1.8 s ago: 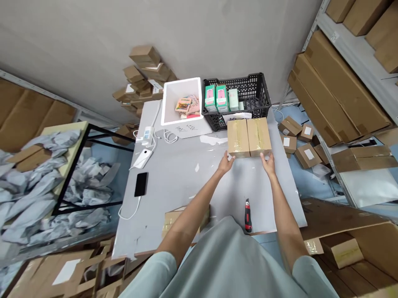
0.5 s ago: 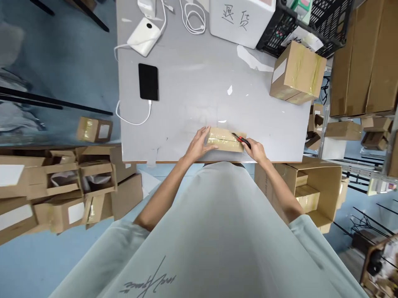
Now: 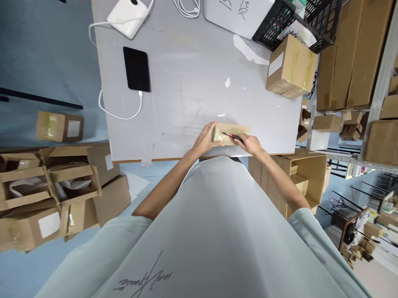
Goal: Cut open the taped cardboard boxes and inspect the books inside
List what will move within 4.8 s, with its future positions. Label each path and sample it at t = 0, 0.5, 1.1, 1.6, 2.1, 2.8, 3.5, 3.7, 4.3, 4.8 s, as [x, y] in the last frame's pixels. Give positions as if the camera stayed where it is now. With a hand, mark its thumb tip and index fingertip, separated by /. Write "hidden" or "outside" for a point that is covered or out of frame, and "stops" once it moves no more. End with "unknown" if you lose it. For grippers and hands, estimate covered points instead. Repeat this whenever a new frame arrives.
small taped cardboard box: [230, 135] [230, 135] [228, 134] [232, 134] [233, 135] [233, 134] [232, 131] [243, 130] [249, 131] [249, 132]
red and black utility knife: [234, 137] [228, 135] [227, 134] [248, 136] [260, 137] [257, 134] [254, 131] [265, 130] [263, 132] [246, 140]
left hand: [224, 145]/[216, 120] [223, 144]/[219, 122] [222, 144]/[219, 122] [222, 142]/[218, 122] [222, 143]/[218, 123] [226, 130]/[213, 120] [216, 126]/[203, 119] [226, 126]/[220, 121] [239, 123]/[237, 121] [239, 124]/[238, 124]
right hand: [235, 139]/[236, 138] [230, 138]/[233, 135] [231, 135]/[231, 135] [251, 135]/[251, 137] [259, 139]/[259, 138] unknown

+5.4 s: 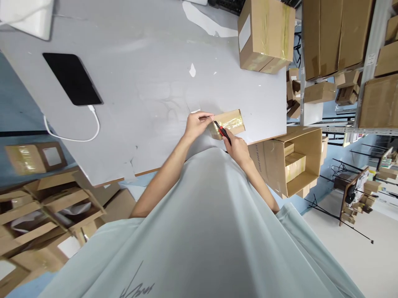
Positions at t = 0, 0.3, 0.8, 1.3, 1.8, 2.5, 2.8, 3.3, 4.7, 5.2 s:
red and black utility knife: [223, 132] [223, 132] [222, 131] [222, 140] [223, 134] [222, 140] [229, 144] [250, 138] [246, 126] [248, 127]
left hand: [214, 117]/[214, 116] [214, 117]/[214, 116] [213, 117]/[214, 117] [212, 118]/[215, 118] [212, 119]/[215, 119] [213, 121]/[216, 121] [212, 120]/[215, 119] [239, 139]/[238, 126] stops
right hand: [223, 137]/[223, 128] [224, 137]/[223, 128] [223, 137]/[223, 128] [225, 146]/[226, 139] [226, 141]/[227, 131] [224, 146]/[225, 139] [231, 149]/[230, 140] [249, 145]/[250, 134] [248, 137]/[248, 120] [250, 138]/[251, 123]

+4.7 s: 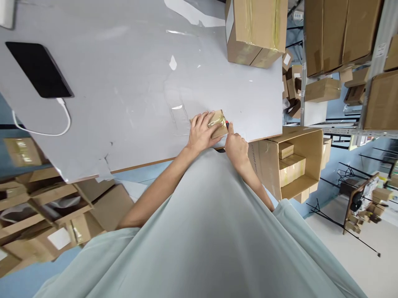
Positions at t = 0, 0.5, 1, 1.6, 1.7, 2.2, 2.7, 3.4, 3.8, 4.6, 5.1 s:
small taped cardboard box: [211, 126] [213, 126] [212, 125] [212, 130] [210, 130] [189, 131] [198, 130] [199, 128] [199, 128] [200, 128] [202, 128]
red and black utility knife: [228, 125] [229, 126] [228, 127] [243, 135] [243, 131] [217, 125] [220, 121] [196, 131] [192, 131] [198, 129] [253, 122]
left hand: [222, 135]/[222, 125] [222, 136]/[224, 127] [221, 136]/[223, 126] [219, 142]/[220, 131] [218, 142]/[218, 131] [182, 147]/[177, 133] [183, 142]/[178, 134] [182, 138]/[183, 124] [181, 139]/[183, 124] [185, 137]/[184, 125] [185, 137]/[182, 126]
right hand: [230, 137]/[230, 118] [231, 139]/[233, 122] [232, 142]/[233, 124] [242, 143]/[245, 132] [242, 138]/[245, 130] [213, 123]/[214, 128] [220, 128]/[219, 126] [199, 135]/[200, 130] [194, 134]/[198, 129] [205, 130]/[202, 129] [256, 125]/[256, 125]

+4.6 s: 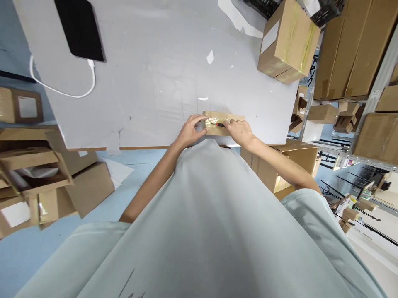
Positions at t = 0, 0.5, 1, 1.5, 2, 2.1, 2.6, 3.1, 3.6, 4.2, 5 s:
small taped cardboard box: [223, 123] [223, 124] [219, 125] [216, 126] [226, 123] [231, 124] [234, 124] [235, 123] [235, 124] stops
red and black utility knife: [224, 124] [271, 129] [246, 127] [244, 126] [247, 125] [246, 124] [246, 125] [233, 132] [227, 131] [228, 140] [229, 148]
left hand: [207, 129]/[208, 118] [206, 129]/[205, 118] [202, 129]/[200, 119] [199, 129]/[195, 118] [213, 130]/[212, 122] [213, 129]/[214, 119] [219, 127]/[224, 113] [219, 126]/[224, 113] [221, 127]/[224, 114] [219, 131]/[225, 120] [222, 116]/[223, 114]
right hand: [231, 126]/[225, 125] [272, 132]/[270, 132] [238, 125]/[239, 128] [237, 125]/[236, 128] [243, 129]/[241, 120] [244, 130]/[242, 122] [245, 130]/[244, 122] [230, 138]/[232, 126] [228, 139]/[230, 128] [228, 147]/[230, 138] [228, 156]/[228, 144]

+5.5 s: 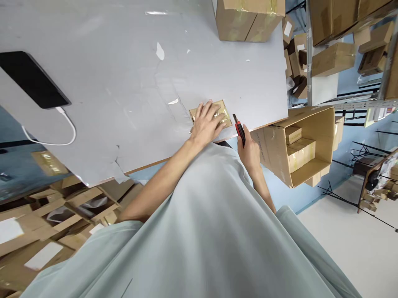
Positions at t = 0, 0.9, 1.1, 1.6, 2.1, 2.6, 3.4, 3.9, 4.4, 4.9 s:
small taped cardboard box: [212, 117] [210, 117] [211, 119] [212, 118] [213, 119] [212, 119] [190, 124] [195, 127] [192, 126] [196, 125]
red and black utility knife: [239, 130] [229, 118] [230, 122] [230, 122] [237, 131] [244, 113] [238, 115] stops
left hand: [227, 124]/[227, 116] [227, 130]/[227, 117] [228, 132]/[229, 118] [229, 131]/[230, 119] [228, 131]/[229, 118] [212, 137]/[200, 110] [167, 137]/[163, 128] [179, 133]/[171, 123] [194, 136]/[197, 135] [203, 148]/[203, 147]
right hand: [240, 138]/[242, 125] [231, 134]/[232, 113] [234, 138]/[235, 120] [235, 139]/[236, 120] [238, 140]/[243, 128] [244, 123]/[247, 115] [211, 115]/[209, 111] [213, 117]/[208, 108] [206, 124]/[197, 118] [201, 106]/[192, 97]

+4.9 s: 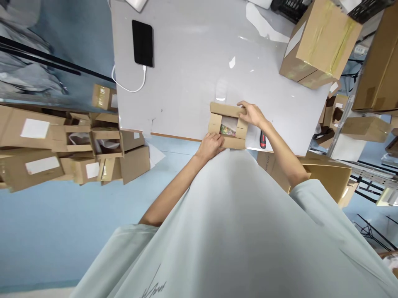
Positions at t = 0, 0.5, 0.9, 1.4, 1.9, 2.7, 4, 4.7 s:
left hand: [223, 147]/[223, 146] [224, 134]/[219, 135] [204, 134]/[201, 130] [228, 138]/[229, 139] [227, 127]/[232, 127] [225, 127]/[230, 128] [227, 132]/[230, 134] [229, 133]/[231, 133]
right hand: [241, 114]/[237, 105] [235, 132]/[234, 130] [248, 136]/[248, 130] [250, 138]/[248, 133] [248, 139]/[246, 137] [240, 136]/[239, 131] [240, 135]/[233, 130] [245, 131]/[243, 129]

